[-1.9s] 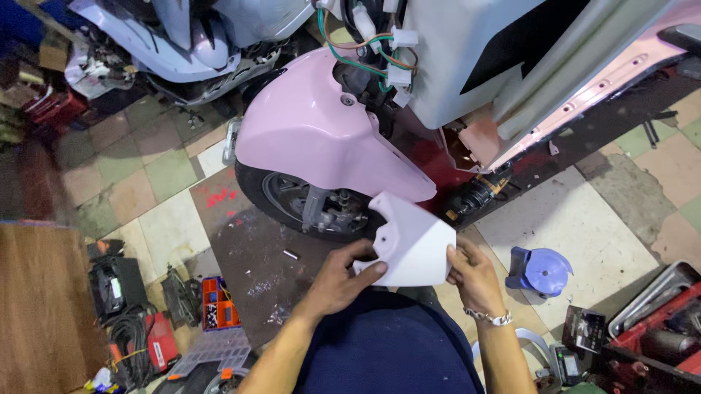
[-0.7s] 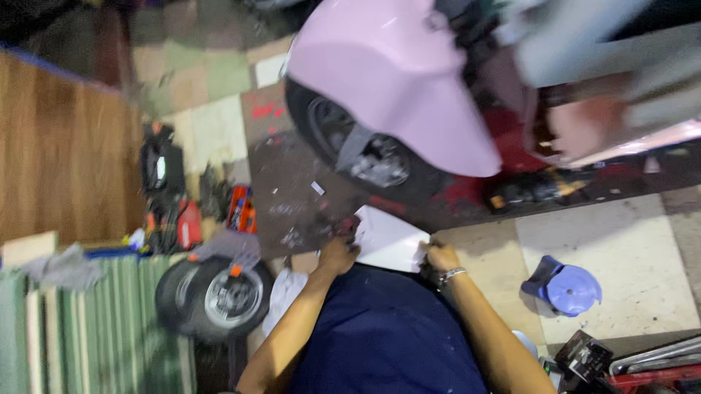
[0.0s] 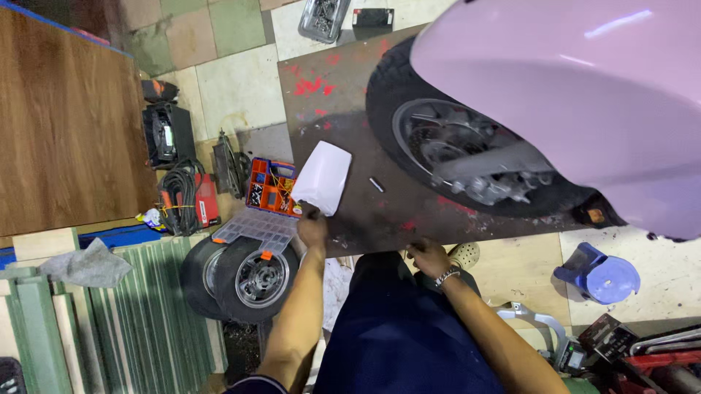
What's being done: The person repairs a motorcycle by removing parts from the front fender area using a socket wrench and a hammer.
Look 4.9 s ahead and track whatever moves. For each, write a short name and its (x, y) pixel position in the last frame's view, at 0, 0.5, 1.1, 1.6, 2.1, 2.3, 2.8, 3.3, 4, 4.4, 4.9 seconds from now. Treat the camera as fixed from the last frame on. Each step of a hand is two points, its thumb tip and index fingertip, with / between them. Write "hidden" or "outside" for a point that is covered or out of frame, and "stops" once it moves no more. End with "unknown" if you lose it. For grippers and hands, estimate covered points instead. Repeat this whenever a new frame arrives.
chrome deep socket: (376, 184) (374, 161) (380, 193) (388, 243) (577, 272) (624, 275) outside outside hidden hidden hidden
ratchet wrench with black handle: hidden (409, 79) (377, 101) (432, 205) (594, 270) (641, 277) outside outside outside outside outside
left hand: (323, 205)/(310, 202) (384, 168)/(370, 150) (377, 114)/(372, 113) (397, 251)/(389, 220) (564, 278)/(556, 249) (593, 276)/(593, 247) (650, 252)/(635, 224) (669, 257)/(675, 235) outside outside outside
right hand: (407, 246)/(409, 246) (415, 250)/(419, 250) (410, 223)/(415, 217) (418, 206)/(416, 191) (574, 273)/(592, 244) (611, 282)/(638, 257) (678, 274)/outside (690, 272)/outside outside outside outside

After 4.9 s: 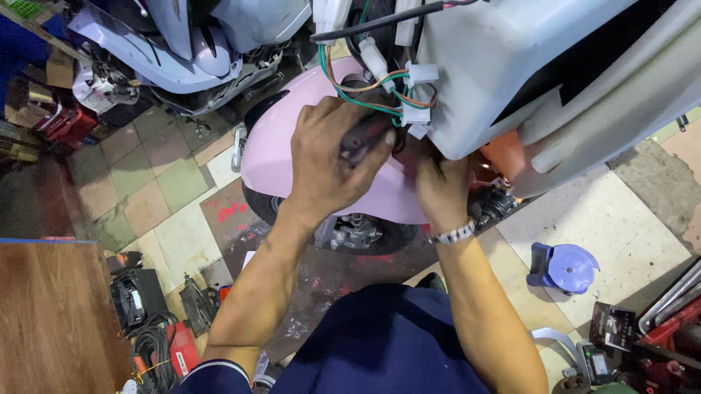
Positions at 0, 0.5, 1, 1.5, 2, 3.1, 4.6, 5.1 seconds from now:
ratchet wrench with black handle: (361, 140) (366, 173) (401, 182) (436, 192) (436, 205) (379, 212) (409, 231) (398, 219)
left hand: (393, 142)/(382, 113) (406, 155)/(386, 123) (439, 192)/(429, 157) (467, 216)/(457, 182) (470, 220)/(457, 186) (377, 233)/(378, 205) (416, 255)/(418, 225) (410, 244)/(407, 209)
right hand: (418, 145)/(419, 124) (402, 141)/(408, 131) (417, 148)/(421, 137) (426, 151)/(429, 141) (440, 137)/(444, 127) (432, 215)/(435, 197) (430, 131)/(434, 123) (435, 150)/(432, 142)

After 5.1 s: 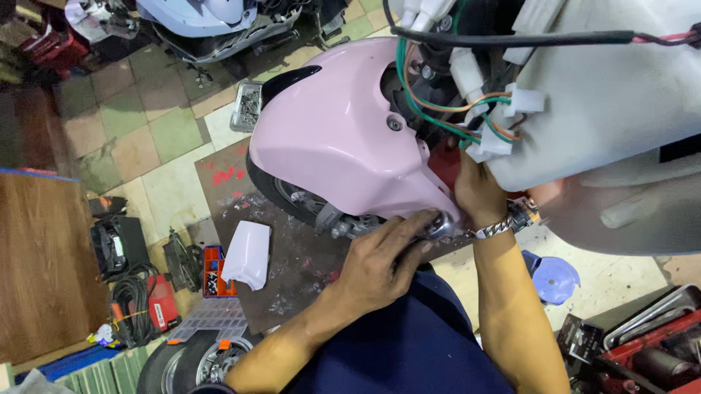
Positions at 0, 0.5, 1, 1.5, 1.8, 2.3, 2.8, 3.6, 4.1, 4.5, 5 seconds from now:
ratchet wrench with black handle: (434, 228) (327, 281) (306, 253) (303, 256) hidden hidden hidden hidden hidden hidden hidden
left hand: (427, 246)/(431, 210) (335, 286)/(336, 274) (317, 261)/(298, 250) (392, 312)/(390, 310) (465, 316)/(462, 314) (540, 334)/(536, 329) (600, 265)/(595, 264) outside outside outside outside
right hand: (461, 146)/(459, 137) (451, 269)/(454, 263) (343, 265)/(350, 263) (431, 294)/(427, 293) (500, 323)/(496, 316) (548, 375)/(542, 368) (616, 295)/(605, 289) outside outside outside outside

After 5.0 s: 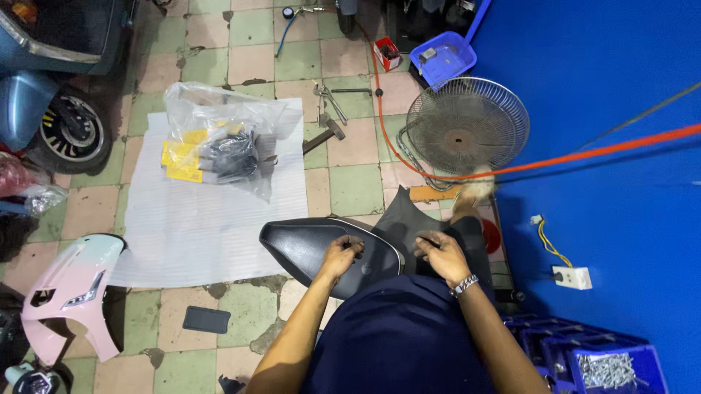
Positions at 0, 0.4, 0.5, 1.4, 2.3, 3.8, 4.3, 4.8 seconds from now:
large steel hammer: (328, 130) (328, 130) (328, 130) (327, 144) (368, 243) (607, 172) (663, 266) outside
long impact screwdriver: hidden hidden hidden hidden hidden (684, 26) outside outside
left hand: (361, 245)/(363, 243) (352, 208)/(354, 208) (342, 207)/(344, 206) (309, 159)/(303, 146) (399, 243)/(383, 255) (686, 33)/(688, 13) outside outside
right hand: (419, 240)/(418, 236) (393, 199)/(391, 199) (378, 196)/(376, 197) (300, 205)/(300, 205) (387, 268)/(378, 272) (607, 151)/(613, 163) outside/(691, 262) outside

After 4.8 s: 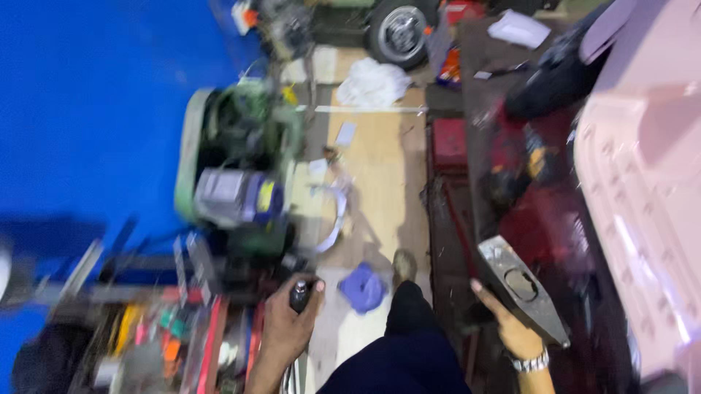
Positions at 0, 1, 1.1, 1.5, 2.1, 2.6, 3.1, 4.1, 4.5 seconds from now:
large steel hammer: (521, 288) (462, 146) (450, 160) (431, 127) (427, 43) (420, 30) outside (411, 49) (423, 39)
long impact screwdriver: (299, 295) outside outside outside outside outside outside outside outside
left hand: (323, 282)/(316, 285) outside outside outside outside outside outside outside outside
right hand: (475, 288)/(484, 276) (424, 128)/(434, 140) (419, 138)/(432, 153) (436, 108)/(453, 124) (448, 33)/(455, 52) (436, 23)/(442, 43) outside/(454, 11) (430, 24)/(427, 31) (442, 5)/(440, 20)

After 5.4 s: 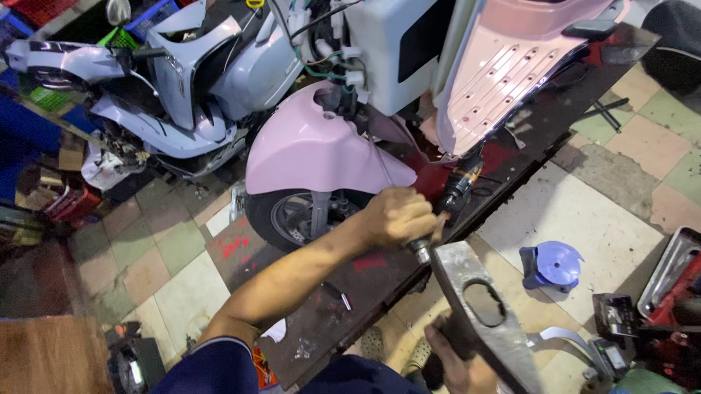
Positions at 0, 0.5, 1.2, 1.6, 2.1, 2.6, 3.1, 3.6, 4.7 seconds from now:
large steel hammer: (483, 309) (489, 339) (482, 312) (495, 302) (429, 336) (404, 358) (378, 311) (503, 347) (523, 293)
long impact screwdriver: (405, 217) (402, 213) (404, 211) (405, 216) (362, 209) (336, 213) (333, 203) (471, 192) (426, 213)
left hand: (441, 220)/(421, 225) (441, 214)/(412, 221) (442, 212)/(414, 221) (439, 216)/(413, 220) (394, 206)/(371, 214) (368, 210)/(345, 216) (363, 209)/(337, 213) (502, 207)/(489, 202) (467, 211)/(445, 218)
right hand: (433, 334)/(446, 327) (429, 347)/(439, 342) (425, 330)/(433, 321) (443, 329)/(450, 326) (416, 343)/(425, 331) (388, 335)/(406, 311) (376, 348)/(394, 317) (449, 356)/(461, 345) (477, 323)/(487, 320)

